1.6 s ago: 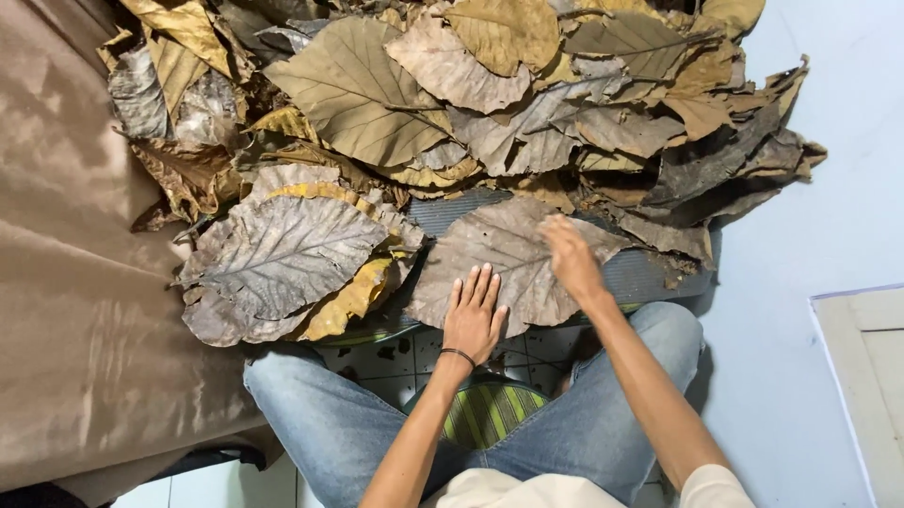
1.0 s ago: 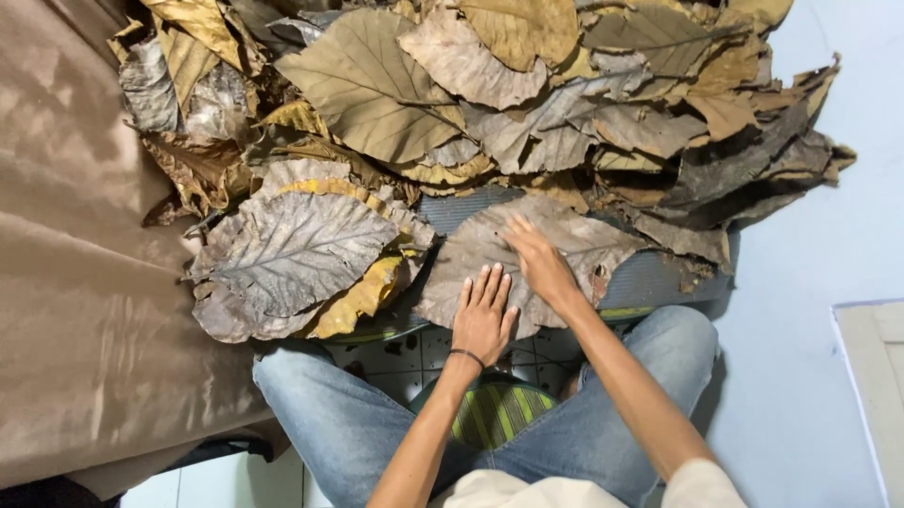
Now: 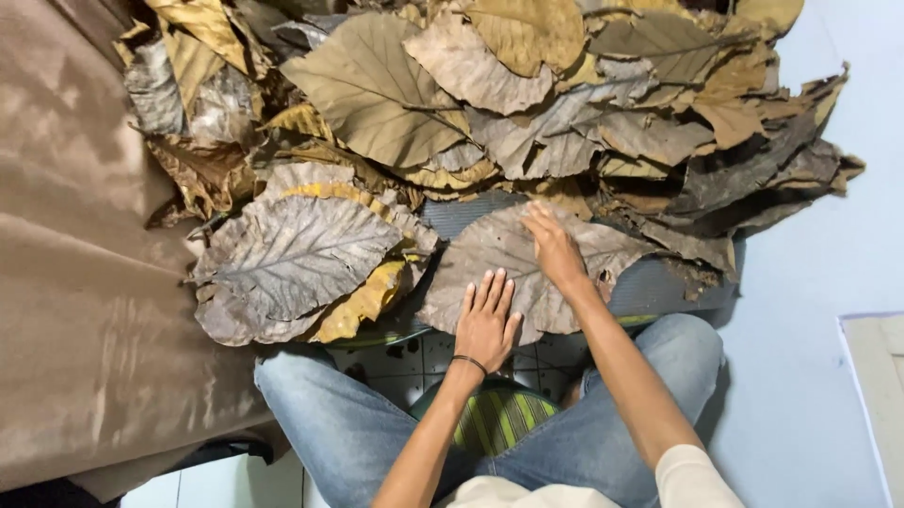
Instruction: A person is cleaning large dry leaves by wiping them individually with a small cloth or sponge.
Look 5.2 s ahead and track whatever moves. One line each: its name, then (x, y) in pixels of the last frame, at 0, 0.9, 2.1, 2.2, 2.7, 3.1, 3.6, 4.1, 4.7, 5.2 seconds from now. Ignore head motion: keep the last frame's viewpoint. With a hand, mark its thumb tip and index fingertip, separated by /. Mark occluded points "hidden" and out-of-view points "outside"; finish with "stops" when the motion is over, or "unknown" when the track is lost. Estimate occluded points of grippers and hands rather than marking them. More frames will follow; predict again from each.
small grey wiping cloth: (531, 216) (552, 237) (531, 249) (535, 266) (555, 265) (564, 315) (555, 325) (553, 320) (609, 292) (550, 317)
left hand: (520, 314)/(513, 281) (520, 314)/(514, 281) (507, 304)/(509, 276) (504, 305)/(508, 276) (506, 306)/(507, 278) (506, 308)/(507, 280) (510, 309)/(506, 281) (528, 308)/(508, 279) (528, 308)/(506, 279) (499, 301)/(506, 282)
right hand: (535, 233)/(520, 219) (553, 258)/(545, 231) (525, 267)/(514, 257) (538, 282)/(524, 270) (561, 284)/(543, 271) (568, 334)/(551, 322) (570, 342)/(544, 327) (561, 344)/(540, 329) (625, 311)/(600, 299) (569, 341)/(541, 326)

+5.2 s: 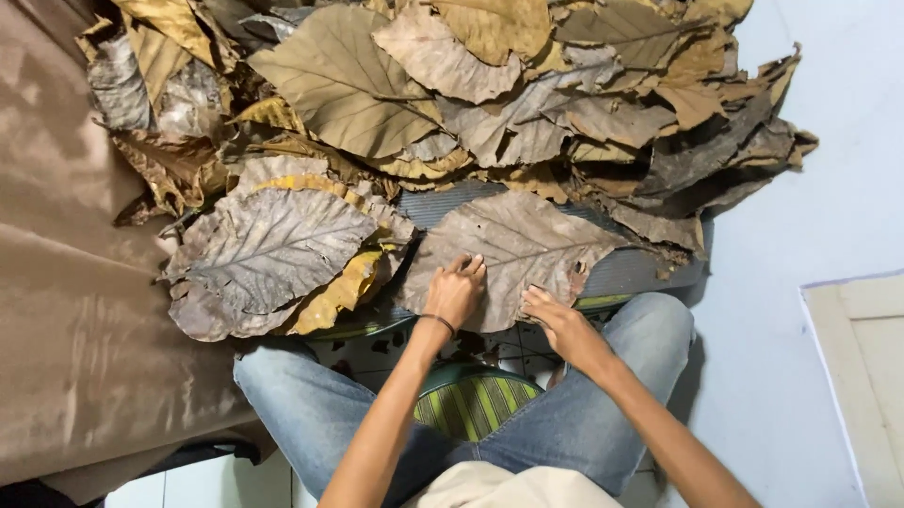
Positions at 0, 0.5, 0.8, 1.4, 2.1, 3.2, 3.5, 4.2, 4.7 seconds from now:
small grey wiping cloth: (528, 301) (500, 256) (477, 286) (516, 267) (648, 250) (631, 265) (631, 265) (614, 257) (577, 239)
left hand: (480, 289)/(486, 270) (458, 286)/(465, 269) (443, 278)/(464, 266) (461, 286)/(468, 264) (441, 325)/(459, 310) (416, 241)/(420, 215) (430, 236)/(434, 215) (512, 295)/(496, 254) (507, 279)/(494, 250)
right hand: (547, 323)/(519, 310) (513, 276)/(490, 263) (488, 308)/(466, 294) (518, 285)/(503, 277) (632, 255)/(634, 225) (631, 229)/(622, 223) (614, 240)/(611, 236) (600, 270)/(605, 232) (577, 257)/(570, 231)

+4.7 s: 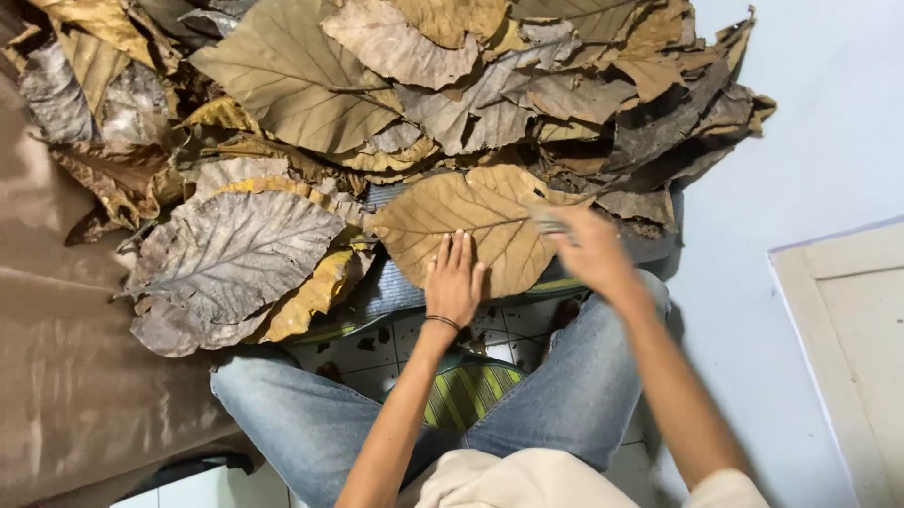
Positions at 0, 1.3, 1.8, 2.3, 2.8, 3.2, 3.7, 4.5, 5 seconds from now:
small grey wiping cloth: (548, 220) (469, 227) (476, 251) (468, 282) (468, 279) (499, 255) (507, 233) (474, 285) (491, 277)
left hand: (484, 265)/(470, 237) (449, 253)/(447, 225) (449, 252)/(447, 223) (448, 252)/(446, 223) (448, 252)/(445, 223) (448, 252)/(445, 223) (463, 262)/(446, 225) stops
right hand: (551, 238)/(542, 212) (473, 243)/(466, 214) (498, 268)/(480, 256) (489, 296)/(462, 285) (490, 292)/(464, 283) (513, 273)/(490, 257) (515, 251)/(494, 232) (489, 297)/(466, 289) (517, 300)/(491, 287)

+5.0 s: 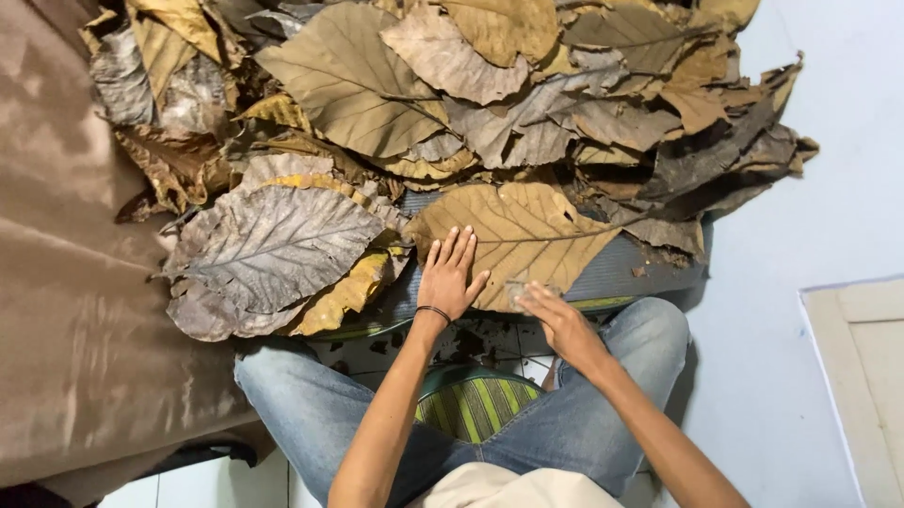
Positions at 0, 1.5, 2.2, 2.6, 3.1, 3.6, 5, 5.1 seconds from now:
small grey wiping cloth: (520, 294) (533, 286) (520, 287) (518, 282) (536, 256) (547, 246) (515, 279) (505, 290)
right hand: (542, 319)/(517, 303) (545, 311)/(523, 296) (534, 305)/(515, 288) (519, 296)/(501, 278) (543, 277)/(524, 258) (547, 265)/(530, 240) (519, 298)/(495, 284) (521, 313)/(493, 305)

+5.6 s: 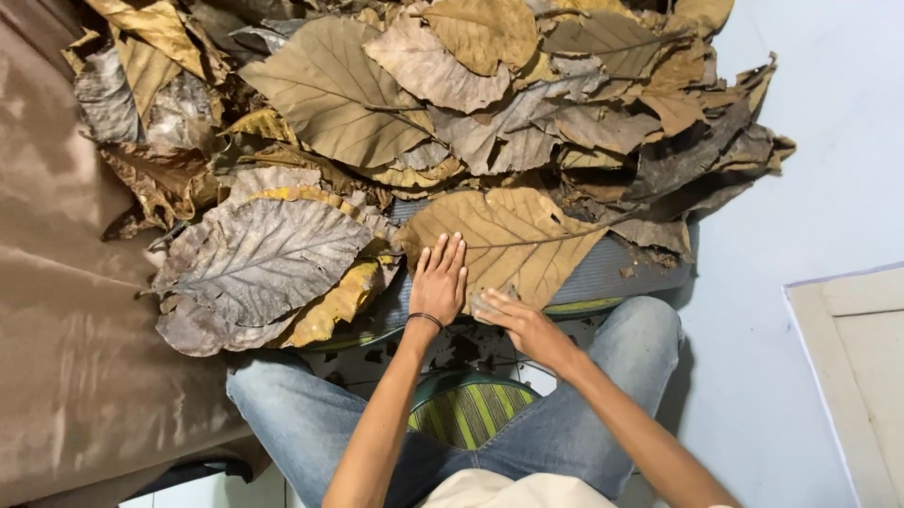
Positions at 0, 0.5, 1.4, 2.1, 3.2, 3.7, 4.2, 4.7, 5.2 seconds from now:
small grey wiping cloth: (483, 302) (489, 285) (513, 284) (496, 302) (496, 295) (524, 245) (520, 255) (532, 244) (525, 267)
left hand: (465, 269)/(465, 241) (465, 269)/(465, 241) (479, 278)/(465, 243) stops
right hand: (503, 323)/(469, 312) (500, 308)/(477, 298) (524, 299)/(501, 286) (510, 321)/(490, 308) (497, 310)/(480, 301) (519, 255)/(520, 234) (528, 277)/(510, 257) (546, 265)/(522, 246) (536, 285)/(511, 275)

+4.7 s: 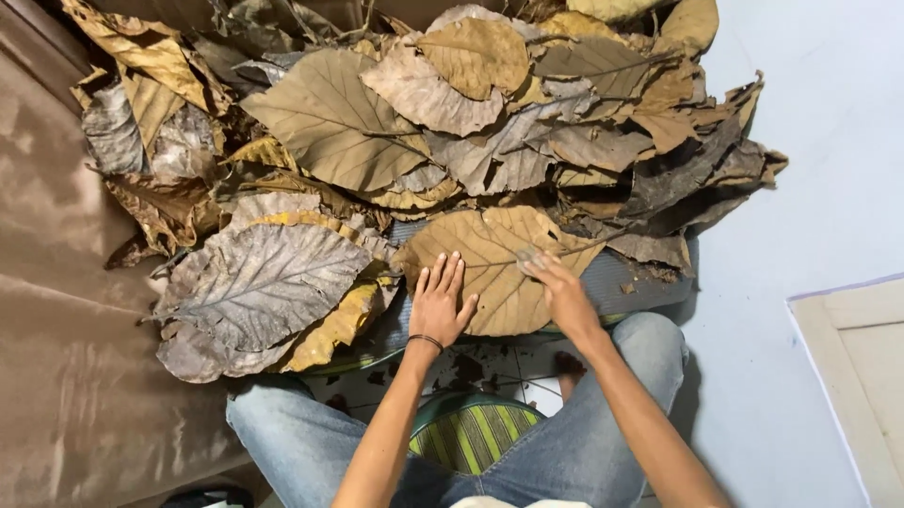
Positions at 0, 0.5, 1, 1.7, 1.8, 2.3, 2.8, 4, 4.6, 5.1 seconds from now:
small grey wiping cloth: (530, 261) (523, 285) (531, 289) (526, 305) (555, 264) (509, 312) (491, 313) (504, 288) (485, 284) (470, 301)
left hand: (476, 296)/(463, 261) (475, 294)/(463, 262) (479, 298)/(463, 261) (479, 298)/(464, 261) (477, 296)/(464, 262) (469, 290)/(465, 262) (471, 289)/(472, 262) (461, 317)/(443, 270) (443, 302)/(443, 272) (445, 300)/(442, 271)
right hand: (545, 282)/(520, 264) (535, 303)/(510, 293) (547, 307)/(517, 293) (541, 324)/(524, 308) (566, 282)/(547, 264) (522, 328)/(504, 319) (518, 331)/(492, 320) (517, 301)/(496, 288) (499, 304)/(482, 287) (487, 319)/(460, 309)

